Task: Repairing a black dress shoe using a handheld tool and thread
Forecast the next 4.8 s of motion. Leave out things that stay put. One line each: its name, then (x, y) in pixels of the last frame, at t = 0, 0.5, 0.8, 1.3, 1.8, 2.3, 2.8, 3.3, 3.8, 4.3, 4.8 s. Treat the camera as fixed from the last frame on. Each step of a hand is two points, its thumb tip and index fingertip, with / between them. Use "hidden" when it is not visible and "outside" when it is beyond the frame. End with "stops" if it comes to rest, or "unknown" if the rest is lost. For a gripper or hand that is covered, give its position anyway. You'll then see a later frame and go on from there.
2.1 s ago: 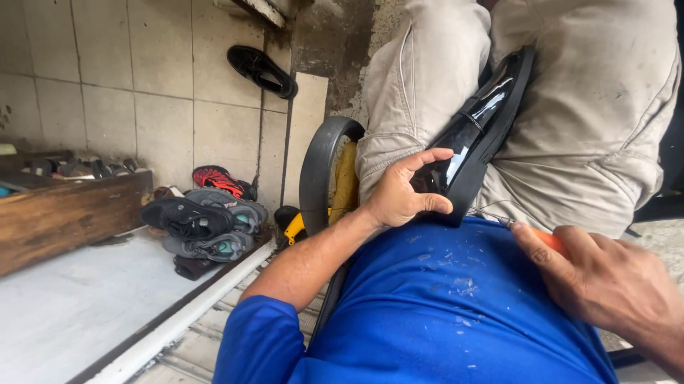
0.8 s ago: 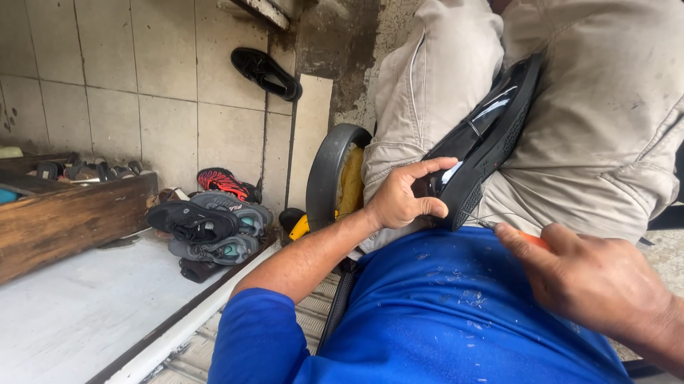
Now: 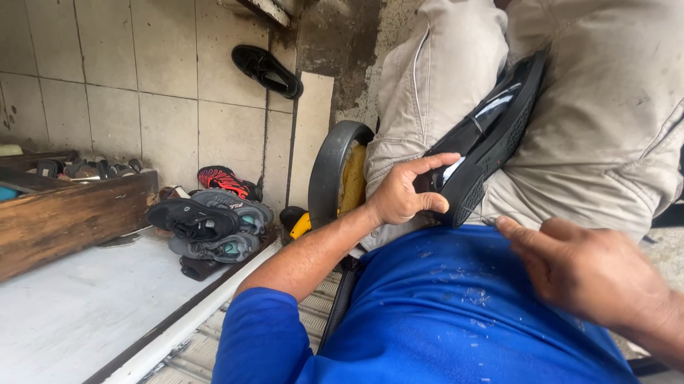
glossy black dress shoe: (489, 135) (489, 137) (491, 138) (498, 151) (506, 150) (515, 146) (490, 145) (496, 145) (494, 147) (490, 148) (502, 144)
orange-handled stitching awl: (522, 238) (516, 240) (522, 242) (548, 252) (576, 255) (604, 257) (576, 249) (560, 248) (558, 254) (530, 254) (568, 261)
left hand: (450, 206)/(454, 158) (449, 206)/(455, 158) (451, 206)/(458, 159) (465, 231)/(469, 159) (478, 231)/(487, 168) (483, 227)/(496, 177) (469, 220)/(467, 171) (460, 214)/(455, 173) (457, 213)/(459, 179) (450, 211)/(454, 179) (472, 218)/(475, 174)
right hand: (522, 258)/(501, 222) (511, 244)/(500, 227) (512, 249)/(497, 229) (539, 263)/(539, 229) (497, 232)/(508, 226) (505, 228)/(535, 232) (575, 264)/(560, 228) (569, 261)/(552, 235) (552, 261)/(541, 234) (529, 259)/(516, 239) (578, 259)/(547, 237)

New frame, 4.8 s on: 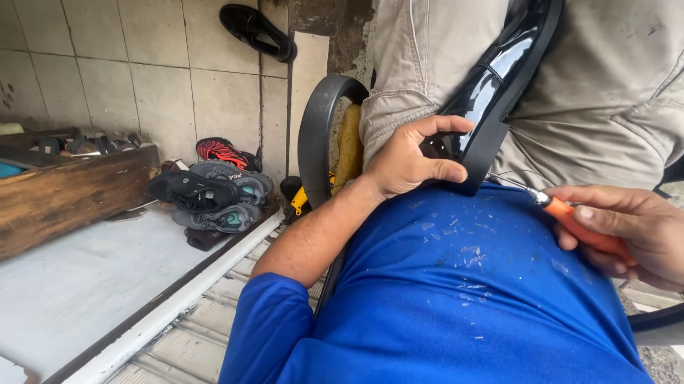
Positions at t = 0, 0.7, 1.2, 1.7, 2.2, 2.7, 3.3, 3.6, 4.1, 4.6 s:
orange-handled stitching awl: (570, 219) (530, 204) (528, 200) (521, 196) (523, 196) (522, 198) (559, 203) (537, 213) (531, 200) (524, 200)
left hand: (464, 175)/(468, 128) (454, 166)/(455, 128) (450, 160)/(453, 124) (450, 162)/(453, 125) (450, 159)/(453, 124) (449, 159)/(453, 125) (457, 171)/(459, 134) (455, 169)/(457, 135) (451, 164)/(453, 132) (453, 162)/(454, 131)
right hand: (580, 215)/(548, 195) (539, 214)/(515, 188) (537, 211)/(510, 181) (528, 213)/(505, 183) (525, 212)/(506, 183) (527, 211)/(503, 180) (558, 203)/(528, 189) (536, 206)/(517, 195) (527, 208)/(512, 188) (524, 197)/(503, 187)

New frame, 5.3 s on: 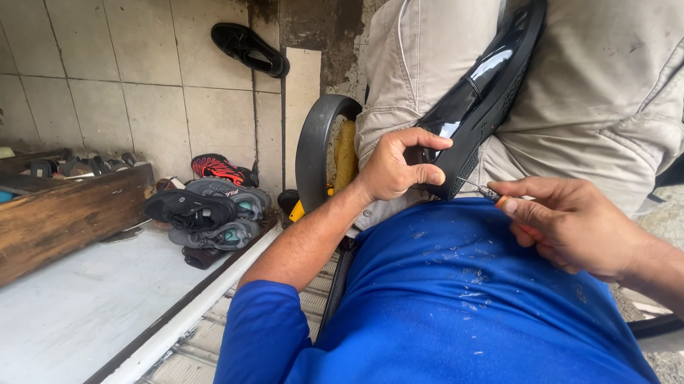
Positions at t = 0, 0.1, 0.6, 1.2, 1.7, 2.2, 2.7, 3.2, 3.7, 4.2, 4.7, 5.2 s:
glossy black dress shoe: (479, 101) (479, 103) (494, 80) (476, 93) (476, 96) (469, 97) (487, 90) (493, 93) (497, 90) (504, 88) (500, 93) (506, 94)
orange-handled stitching awl: (510, 207) (509, 204) (584, 188) (554, 193) (549, 189) (516, 178) hidden hidden hidden hidden hidden hidden
left hand: (445, 176)/(446, 145) (445, 176)/(445, 146) (475, 155)/(471, 99) (472, 163)/(440, 94) (474, 164)/(448, 96) (463, 159)/(453, 96) (489, 167)/(448, 102) (498, 175)/(461, 101) (507, 173)/(466, 90) (506, 180)/(473, 98) (518, 165)/(480, 88) (515, 178)/(480, 98)
right hand: (506, 204)/(487, 192) (511, 212)/(493, 189) (556, 207)/(549, 162) (561, 199)/(535, 171) (563, 202)/(522, 173) (518, 193)/(496, 162) (494, 178)/(507, 178) (498, 179)/(525, 186) (507, 173)/(529, 183) (502, 181)/(521, 187) (521, 172)/(544, 176) (514, 183)/(531, 189)

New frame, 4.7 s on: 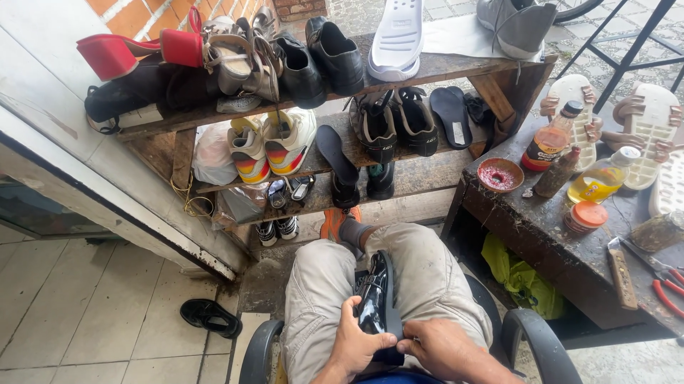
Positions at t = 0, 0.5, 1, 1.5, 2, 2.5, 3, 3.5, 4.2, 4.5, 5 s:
glossy black dress shoe: (377, 304) (381, 304) (381, 302) (388, 302) (395, 299) (391, 306) (386, 298) stops
orange-handled stitching awl: hidden hidden (468, 351) (458, 346) (448, 341) (440, 337) (429, 321) stops
thin dark thread: hidden hidden hidden hidden hidden outside outside (351, 367) (323, 348) (331, 353) (355, 359)
left hand: (396, 339)/(363, 300) (399, 350)/(365, 306) (395, 340)/(352, 296) (336, 332)/(331, 312) (316, 341)/(313, 329) outside (317, 380)/(321, 377) outside/(316, 324) (235, 351)/(236, 353) (226, 357)/(198, 332) (332, 356)/(332, 362)
right hand: (400, 344)/(416, 346) (402, 356)/(417, 361) (404, 344)/(419, 350) (414, 332)/(413, 338) (435, 342)/(440, 337) (430, 349)/(433, 339) outside outside (461, 349)/(460, 345) (433, 367)/(431, 363) (438, 359)/(438, 363)

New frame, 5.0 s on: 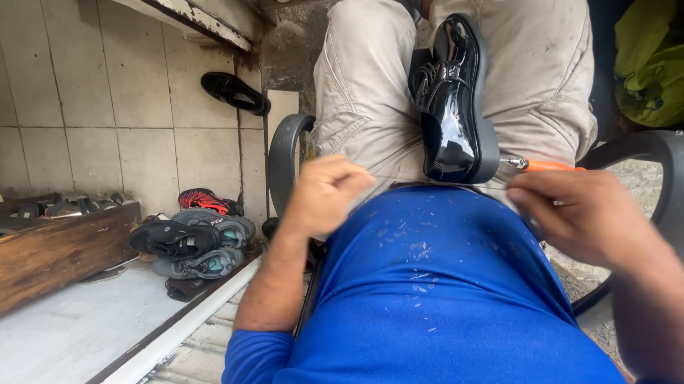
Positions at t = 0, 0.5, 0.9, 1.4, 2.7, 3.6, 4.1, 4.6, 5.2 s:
glossy black dress shoe: (455, 101) (455, 101) (455, 101) (455, 101) (448, 107) (443, 100) (443, 100) (444, 107) (447, 121)
orange-handled stitching awl: (545, 166) (545, 166) (545, 166) (545, 166) (545, 166) (545, 166) hidden hidden (545, 223)
thin dark thread: (401, 183) (413, 187) (444, 185) (427, 187) hidden hidden (419, 162) hidden hidden
left hand: (372, 178)/(371, 185) (312, 163)/(279, 118) (416, 188)/(420, 189) (351, 193)/(358, 198) (424, 171)/(429, 148) (421, 170)/(418, 175) (341, 168)/(353, 167) (414, 184)/(416, 153) (446, 195)/(447, 169)
right hand: (515, 197)/(511, 197) (462, 206)/(463, 201) (476, 184)/(475, 186) (457, 187)/(457, 194) (481, 173)/(488, 188) (408, 202)/(399, 158) (457, 165)/(455, 168) (500, 176)/(503, 155) (480, 175)/(484, 189)

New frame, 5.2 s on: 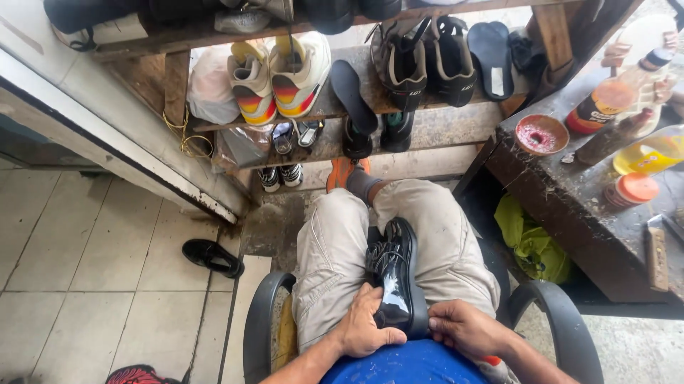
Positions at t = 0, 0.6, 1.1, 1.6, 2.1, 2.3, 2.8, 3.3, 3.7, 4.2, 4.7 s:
glossy black dress shoe: (397, 277) (394, 280) (394, 278) (394, 277) (391, 277) (392, 279) (396, 280) (388, 222) (395, 198) (411, 193) (415, 191)
orange-handled stitching awl: (481, 354) hidden hidden hidden hidden hidden hidden (445, 308) (444, 277) (451, 290) (449, 289)
left hand: (406, 339)/(403, 317) (400, 335)/(398, 318) (399, 331)/(397, 313) (401, 322)/(391, 300) (398, 332)/(382, 320) (399, 334)/(386, 323) (406, 337)/(384, 324) (415, 245)/(394, 213) (418, 203)/(398, 185) (440, 209)/(422, 184) (442, 211)/(427, 187)
right hand: (429, 322)/(435, 334) (426, 321)/(432, 335) (429, 318)/(426, 330) (425, 312)/(418, 317) (407, 328)/(425, 323) (407, 330)/(424, 329) (416, 330)/(432, 330) (407, 240)/(408, 244) (420, 228)/(413, 217) (431, 243)/(429, 218) (430, 255)/(430, 228)

